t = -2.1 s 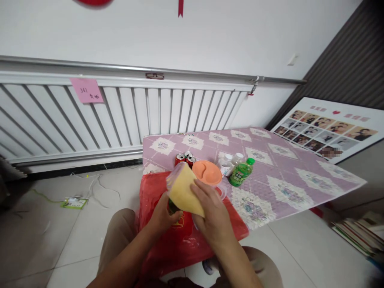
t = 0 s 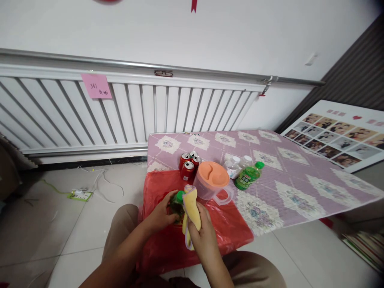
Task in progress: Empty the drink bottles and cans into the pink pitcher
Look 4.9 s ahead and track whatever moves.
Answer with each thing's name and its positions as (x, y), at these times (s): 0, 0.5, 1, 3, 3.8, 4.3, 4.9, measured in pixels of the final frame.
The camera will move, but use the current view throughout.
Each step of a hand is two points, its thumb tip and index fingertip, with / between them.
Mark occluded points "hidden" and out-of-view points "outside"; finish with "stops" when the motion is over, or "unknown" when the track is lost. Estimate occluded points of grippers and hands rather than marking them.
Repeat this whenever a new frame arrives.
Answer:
green tea bottle: (176, 204) (177, 205) (178, 198) (174, 204) (171, 194) (178, 204) (175, 199)
yellow cloth: (191, 212) (190, 214) (181, 217) (191, 227) (183, 229) (193, 237) (192, 215)
left hand: (176, 218)/(178, 192) (180, 218)/(178, 192) (179, 210)/(177, 194) (175, 213)/(173, 185) (175, 198)/(163, 178) (177, 215)/(179, 189) (183, 209)/(174, 186)
right hand: (193, 220)/(193, 203) (192, 222)/(194, 203) (191, 233)/(177, 217) (191, 217)/(190, 209) (187, 215)/(183, 210) (193, 219)/(186, 218) (189, 218)/(194, 198)

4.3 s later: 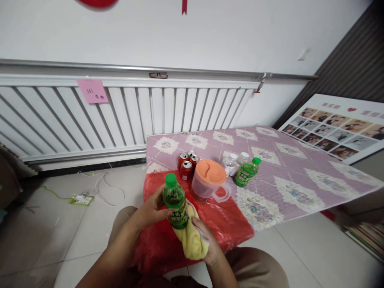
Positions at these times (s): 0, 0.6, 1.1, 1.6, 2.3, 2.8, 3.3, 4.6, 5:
green tea bottle: (175, 202) (173, 198) (162, 190) (170, 198) (205, 222) (270, 206) (246, 180) hidden (238, 175)
yellow cloth: (192, 234) (190, 212) (183, 221) (212, 217) (221, 230) stops
left hand: (174, 213)/(176, 188) (181, 207)/(172, 185) (167, 195)/(159, 175) (175, 202)/(166, 182) (211, 240)/(198, 196) (166, 183)/(163, 179) (164, 189)/(163, 186) stops
right hand: (192, 216)/(185, 216) (188, 216)/(192, 196) (192, 240)/(182, 219) (217, 235)/(213, 217) (197, 242)/(199, 216) (253, 213)/(259, 210) (234, 188)/(241, 186) unknown

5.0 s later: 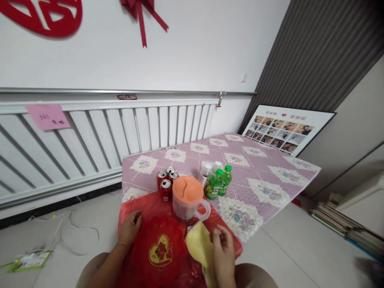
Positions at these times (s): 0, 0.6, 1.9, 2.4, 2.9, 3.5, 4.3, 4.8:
red soda can: (166, 190) (166, 190) (165, 188) (166, 188) (160, 189) (157, 228) (155, 240) (156, 236)
left hand: (140, 215)/(142, 212) (139, 215)/(142, 211) (165, 191)/(163, 181) (169, 190)/(165, 180) (163, 190)/(159, 177) (153, 233)/(154, 204) (155, 251)/(153, 215) (156, 245)/(151, 220)
right hand: (214, 228)/(214, 226) (190, 234)/(189, 233) (193, 234)/(191, 235) (194, 233)/(192, 235) (194, 233)/(192, 235) (192, 234)/(190, 233) stops

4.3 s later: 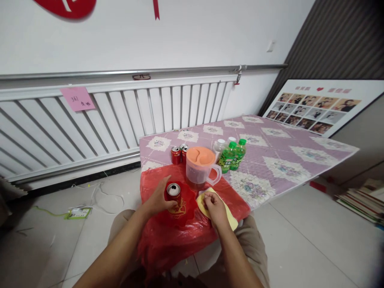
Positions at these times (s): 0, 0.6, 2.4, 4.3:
pink lidded pitcher: (200, 166) (200, 166) (200, 166) (212, 176)

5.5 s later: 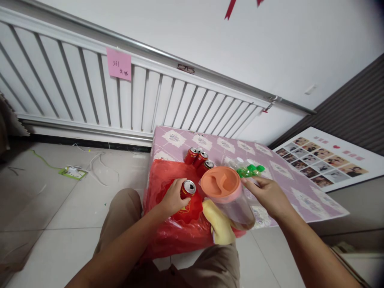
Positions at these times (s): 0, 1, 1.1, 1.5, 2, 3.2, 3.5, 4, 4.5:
right hand: (240, 179)/(246, 189) (231, 178)/(236, 186) unknown

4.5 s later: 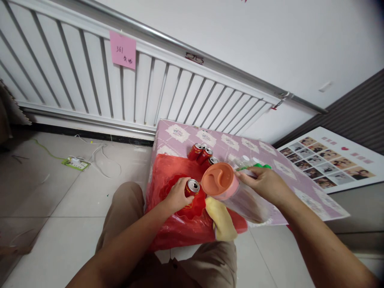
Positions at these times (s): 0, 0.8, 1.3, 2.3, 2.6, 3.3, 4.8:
pink lidded pitcher: (233, 190) (234, 190) (233, 191) (232, 189) (232, 189) (231, 189) (225, 194)

